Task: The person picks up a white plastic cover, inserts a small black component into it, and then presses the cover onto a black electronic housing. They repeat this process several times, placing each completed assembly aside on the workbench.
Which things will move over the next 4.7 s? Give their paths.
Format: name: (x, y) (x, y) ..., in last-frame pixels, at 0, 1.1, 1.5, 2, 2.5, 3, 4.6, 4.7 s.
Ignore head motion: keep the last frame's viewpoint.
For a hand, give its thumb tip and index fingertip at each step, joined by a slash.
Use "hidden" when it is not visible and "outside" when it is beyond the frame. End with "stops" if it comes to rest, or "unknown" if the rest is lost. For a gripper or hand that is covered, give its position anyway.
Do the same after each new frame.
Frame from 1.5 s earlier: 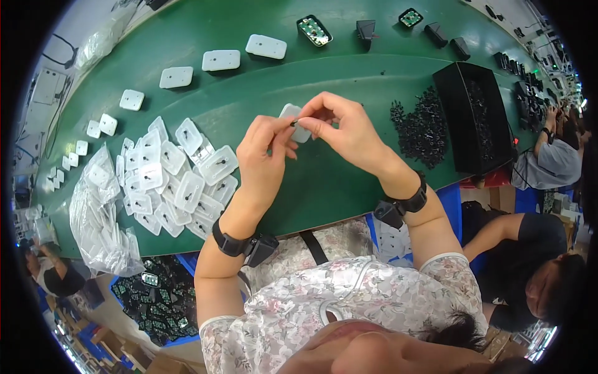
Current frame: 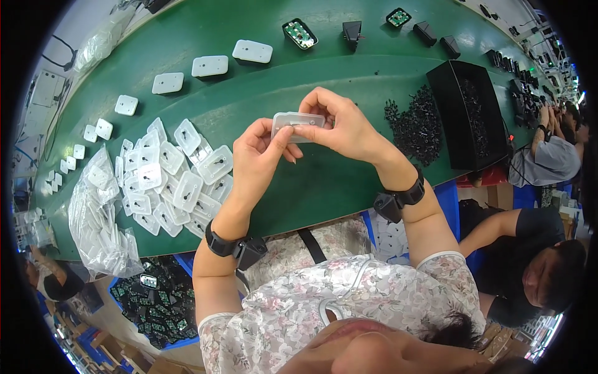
white plastic cover: (298, 126) (302, 131) (306, 133) (290, 115) (291, 140) (294, 137) (286, 143) (284, 139)
black electronic housing: (299, 34) (299, 34) (299, 34) (299, 34) (286, 35) (310, 102) (284, 132) (280, 130)
small black pin: (293, 126) (297, 133) (290, 124) (281, 114) (287, 135) (291, 140) hidden hidden
left hand: (289, 126)/(290, 128) (291, 128)/(291, 132) (297, 133)/(296, 137) (261, 109)/(270, 112) (285, 123)/(274, 116) (279, 151)/(285, 120) (271, 154)/(263, 128) (270, 150)/(261, 128)
right hand: (298, 130)/(304, 115) (303, 137)/(299, 122) (304, 140)/(301, 124) (291, 115)/(289, 100) (280, 36)/(286, 18) (326, 101)/(318, 84) (293, 124)/(280, 111) (293, 123)/(282, 108)

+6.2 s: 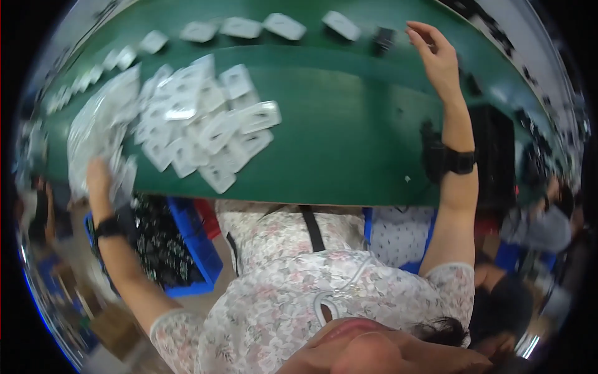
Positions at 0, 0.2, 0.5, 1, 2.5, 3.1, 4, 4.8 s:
white plastic cover: hidden hidden (131, 100) (346, 101) (346, 101) (353, 113) (337, 121) hidden
black electronic housing: (383, 40) (383, 40) (383, 40) (383, 40) (383, 40) (383, 40) (352, 41) (360, 110)
left hand: (105, 159)/(105, 156) (104, 153)/(100, 152) (121, 108)/(124, 97) (340, 103)/(345, 87) (342, 107)/(343, 105) (345, 110)/(346, 113) (327, 82)/(320, 63) (338, 119)/(342, 84)
right hand: (416, 37)/(414, 27) (451, 73)/(449, 64) (427, 109)/(430, 105) (395, 107)/(397, 103) (350, 110)/(357, 110) (355, 114)/(364, 107) (359, 47)/(357, 43) (360, 111)/(370, 100)

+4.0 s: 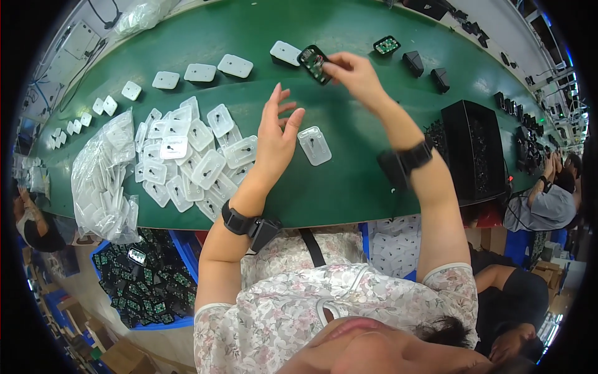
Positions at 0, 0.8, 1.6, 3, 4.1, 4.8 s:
black electronic housing: (316, 65) (326, 144) (313, 141) (354, 129) (310, 137) (315, 125)
left hand: (298, 110)/(289, 92) (311, 150)/(311, 113) (318, 163)/(297, 116) (324, 146)/(305, 124) (276, 153)/(302, 126) (299, 137)/(299, 113)
right hand: (324, 67)/(322, 63) (331, 138)/(337, 128) (324, 143)/(329, 133) (352, 138)/(364, 114) (327, 137)/(312, 120) (321, 120)/(311, 105)

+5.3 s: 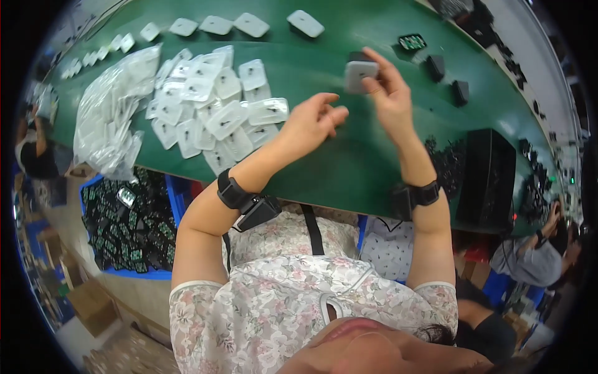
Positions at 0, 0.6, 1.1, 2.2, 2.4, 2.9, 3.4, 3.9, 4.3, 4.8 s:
white plastic cover: (361, 77) (381, 49) (375, 38) stops
black electronic housing: (360, 59) (376, 55) (370, 44) stops
left hand: (342, 108)/(338, 100) (111, 122)/(108, 121) (109, 134)/(108, 135) (353, 109)/(362, 105) (358, 108)/(366, 105) (361, 113)/(372, 105) (358, 118)/(361, 117) (359, 114)/(361, 113) (359, 118)/(360, 115) (361, 123)/(362, 117)
right hand: (366, 77)/(367, 51) (389, 43)/(387, 39) (414, 38)/(412, 30) (425, 146)/(434, 147) (423, 143)/(430, 145) (382, 115)/(384, 115) (372, 118)/(376, 116) (373, 116)/(379, 110) (372, 118)/(375, 112) (370, 119)/(376, 112)

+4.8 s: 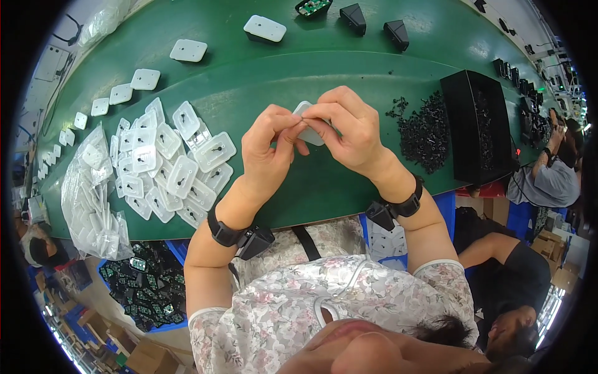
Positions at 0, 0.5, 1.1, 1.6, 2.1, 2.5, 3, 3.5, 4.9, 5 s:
white plastic cover: (309, 123) (308, 124) (306, 106) (301, 108) (308, 105) (306, 109) (309, 112) (292, 130) hidden hidden
black electronic housing: (313, 7) (313, 7) (313, 7) (313, 7) (313, 7) (313, 7) (313, 7) (289, 9) (291, 138) (289, 137)
small black pin: (302, 119) (298, 119) (299, 115) (299, 112) (305, 114) (302, 117) (303, 113) (290, 124) hidden hidden
left hand: (300, 125)/(298, 120) (299, 125)/(297, 113) (294, 119)/(306, 108) (296, 115)/(290, 96) (301, 119)/(299, 115) (301, 120)/(299, 117) (297, 114)/(300, 113) (280, 107)/(278, 104) (260, 157)/(283, 125) (260, 157)/(284, 126)
right hand: (309, 117)/(310, 109) (310, 122)/(313, 115) (315, 119)/(319, 115) (312, 119)/(317, 118) (315, 118)/(323, 117) (313, 118)/(322, 115) (309, 117)/(318, 107) (308, 9)/outside (314, 132)/(295, 117) (313, 132)/(295, 118)

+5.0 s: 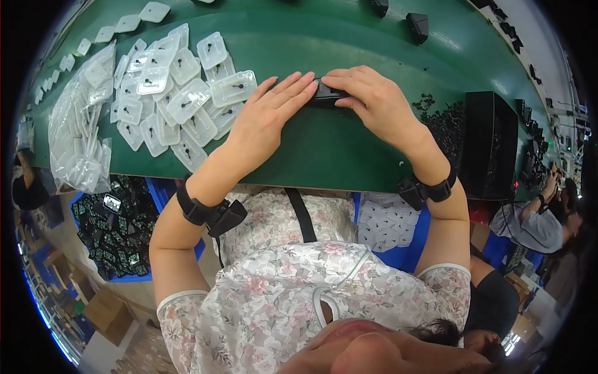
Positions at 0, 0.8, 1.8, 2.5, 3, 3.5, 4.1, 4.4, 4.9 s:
white plastic cover: hidden (326, 70) outside outside stops
white plastic cover: hidden hidden hidden hidden (307, 90) (324, 97) (331, 92) (330, 88) (327, 74)
black electronic housing: (326, 92) (321, 58) (342, 6) (316, 4) stops
pile of small black pins: (443, 126) (443, 126) (443, 126) (443, 126) (431, 118) (418, 117) (405, 109) stops
left hand: (279, 110)/(315, 84) (312, 75)/(300, 64) (88, 120)/(82, 126) (61, 146)/(61, 141) (287, 92)/(290, 87) (307, 96)/(308, 93) (316, 90)/(317, 88) (314, 86)/(315, 86) (307, 71)/(311, 72)
right hand: (342, 99)/(330, 78) (346, 60)/(345, 41) outside (485, 112)/(481, 100) (442, 111)/(444, 97) (438, 95)/(436, 81) (450, 112)/(447, 94) (437, 142)/(448, 127) (418, 112)/(426, 104)

